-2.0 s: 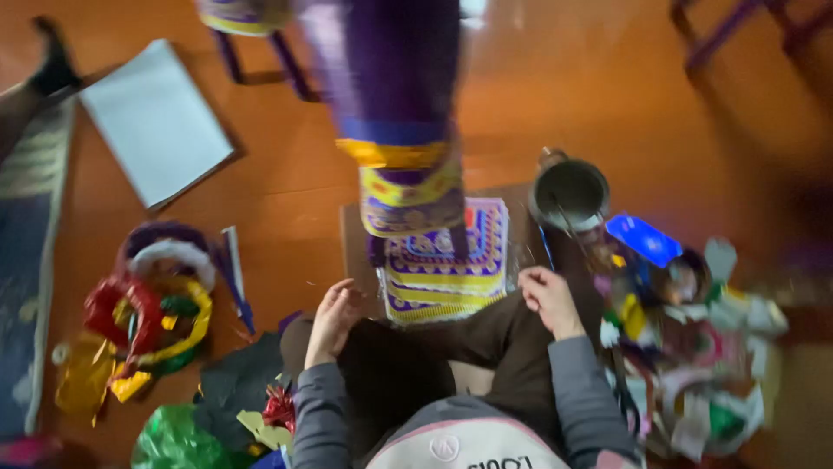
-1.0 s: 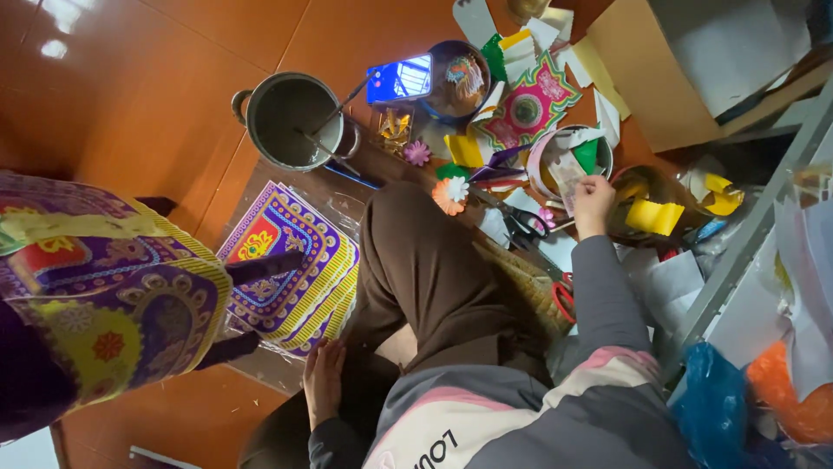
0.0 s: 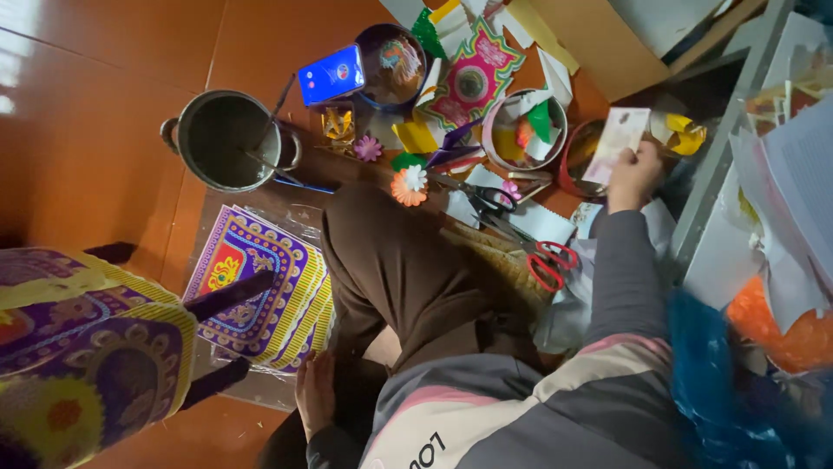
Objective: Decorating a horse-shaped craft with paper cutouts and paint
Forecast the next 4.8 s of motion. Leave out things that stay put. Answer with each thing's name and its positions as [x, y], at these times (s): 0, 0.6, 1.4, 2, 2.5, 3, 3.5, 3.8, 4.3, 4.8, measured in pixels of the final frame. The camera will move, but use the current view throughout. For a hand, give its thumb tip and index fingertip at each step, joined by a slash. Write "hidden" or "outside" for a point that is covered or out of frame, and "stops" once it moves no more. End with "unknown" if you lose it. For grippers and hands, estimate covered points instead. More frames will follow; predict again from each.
pale pink banknote: [617, 143] [612, 177] stops
narrow white folded paper cutout: [535, 100] [535, 100] [535, 100] [521, 112] [534, 127] stops
left hand: [317, 362]/[325, 352] [307, 363]/[312, 351] [307, 363]/[312, 354] [307, 364]/[311, 354] [293, 368]/[293, 360] outside outside outside/[338, 462] outside [306, 446]/[294, 438]
right hand: [632, 152]/[631, 147] [622, 169]/[633, 154] [508, 134]/[513, 140] [548, 111]/[543, 111] [557, 120]/[559, 107] [373, 171]/[365, 170] [308, 263]/[302, 263] [310, 258]/[306, 258] [300, 277]/[295, 276] [298, 286]/[294, 287]

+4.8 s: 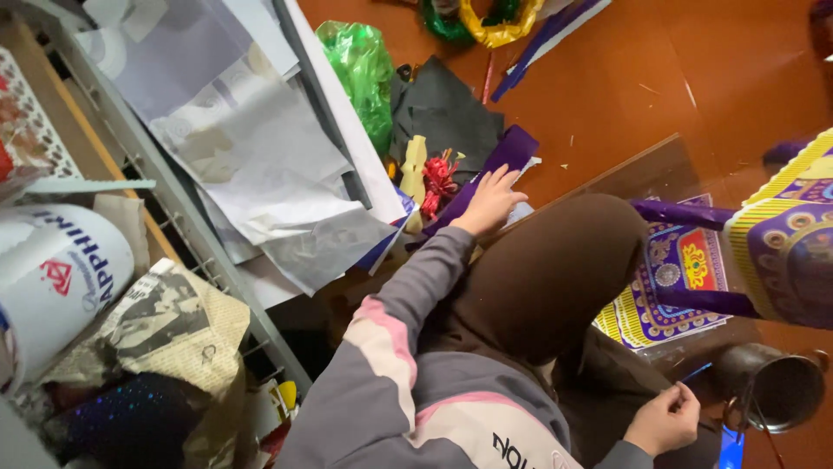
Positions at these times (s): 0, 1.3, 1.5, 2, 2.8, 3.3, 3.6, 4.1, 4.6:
white jagged paper face cutout: [519, 212] [615, 146] [681, 238] [665, 322] [709, 347] outside outside [652, 237] [657, 241]
wooden glue stick: [736, 406] [736, 406] [736, 406] [736, 406] [736, 406] [736, 406] [736, 406] [746, 399] [757, 397]
left hand: [511, 203]/[526, 200] [633, 127]/[647, 103] [708, 230]/[703, 222] [670, 313]/[671, 309] [682, 296]/[692, 284] outside outside [648, 234]/[643, 231] [650, 238]/[661, 233]
right hand: [680, 390]/[680, 384] [663, 366]/[665, 359] [682, 345]/[675, 340] [678, 321]/[671, 322] [735, 365]/[724, 365] outside outside [724, 406]/[737, 409] [722, 421]/[725, 403]

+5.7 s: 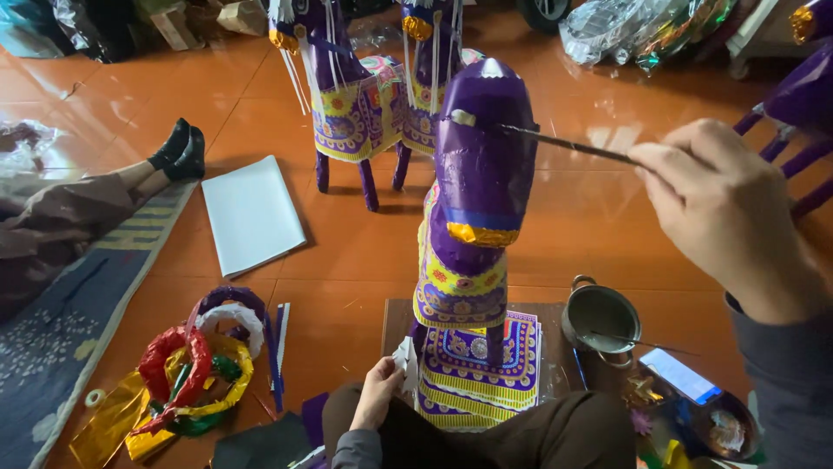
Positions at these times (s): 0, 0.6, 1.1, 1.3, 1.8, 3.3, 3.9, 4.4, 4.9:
white jagged paper face cutout: [406, 362] [397, 351] [486, 184] [490, 140] [481, 133] [475, 141] [467, 142] [383, 146] hidden
wooden glue stick: [560, 142] [586, 120] [597, 115] [587, 83] [483, 75] [477, 121] [463, 120] [616, 352] [597, 359]
left hand: [404, 369]/[404, 367] [395, 359]/[397, 354] [487, 219]/[482, 213] [478, 170]/[454, 125] [468, 162]/[465, 96] [465, 172]/[463, 116] [455, 164]/[462, 128] [365, 305]/[362, 295] [463, 380]/[461, 375]
right hand: [646, 162]/[638, 151] [668, 166]/[649, 143] [512, 227]/[514, 219] [512, 169]/[523, 152] [508, 163]/[525, 102] [496, 174]/[504, 128] [493, 175]/[501, 126] [637, 355]/[639, 343] [628, 382]/[635, 364]

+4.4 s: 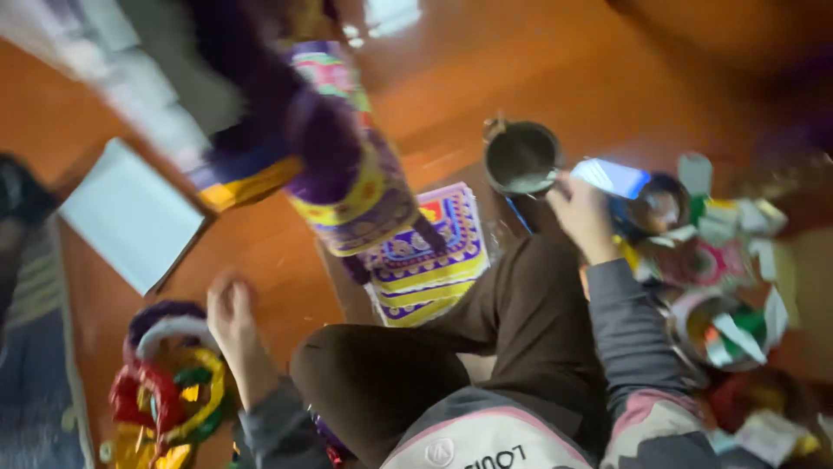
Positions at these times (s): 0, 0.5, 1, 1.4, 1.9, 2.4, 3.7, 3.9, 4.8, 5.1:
wooden glue stick: [536, 190] [527, 200] [516, 191] stops
narrow white folded paper cutout: [738, 337] [738, 337] [738, 337] [740, 349] [708, 369] stops
left hand: [246, 282]/[237, 273] [389, 297]/[389, 290] [539, 294]/[544, 286] [586, 277]/[592, 263] [581, 274]/[585, 271] [579, 273]/[583, 272] [589, 271]/[585, 270] stops
right hand: [549, 191]/[549, 176] [556, 213]/[559, 193] [692, 339]/[692, 354] [696, 350]/[701, 345] [669, 362]/[680, 347] [696, 328]/[698, 319] [631, 208]/[627, 203] [627, 203]/[628, 193] [617, 202]/[628, 188] [618, 203]/[629, 188]

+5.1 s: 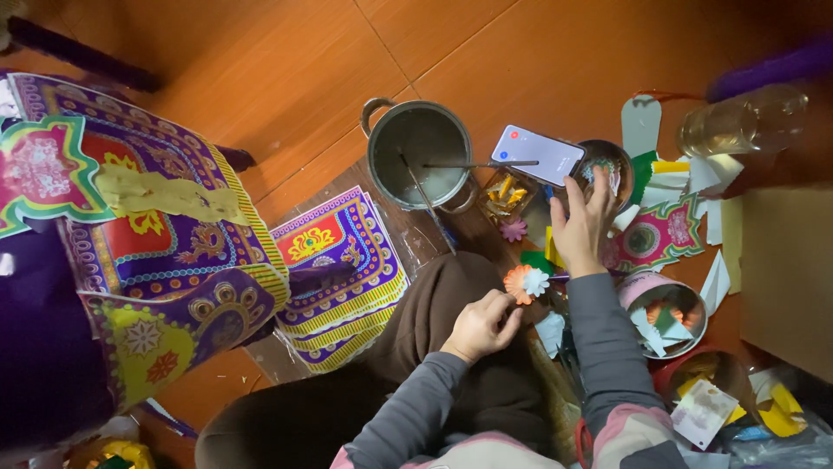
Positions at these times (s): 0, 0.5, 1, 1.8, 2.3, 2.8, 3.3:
right hand: [553, 195]/[566, 178] [537, 176]/[531, 168] [527, 161]/[507, 159] [553, 148]/[527, 134] [548, 145]/[521, 138] [552, 148]/[528, 132] [529, 165]/[536, 122]

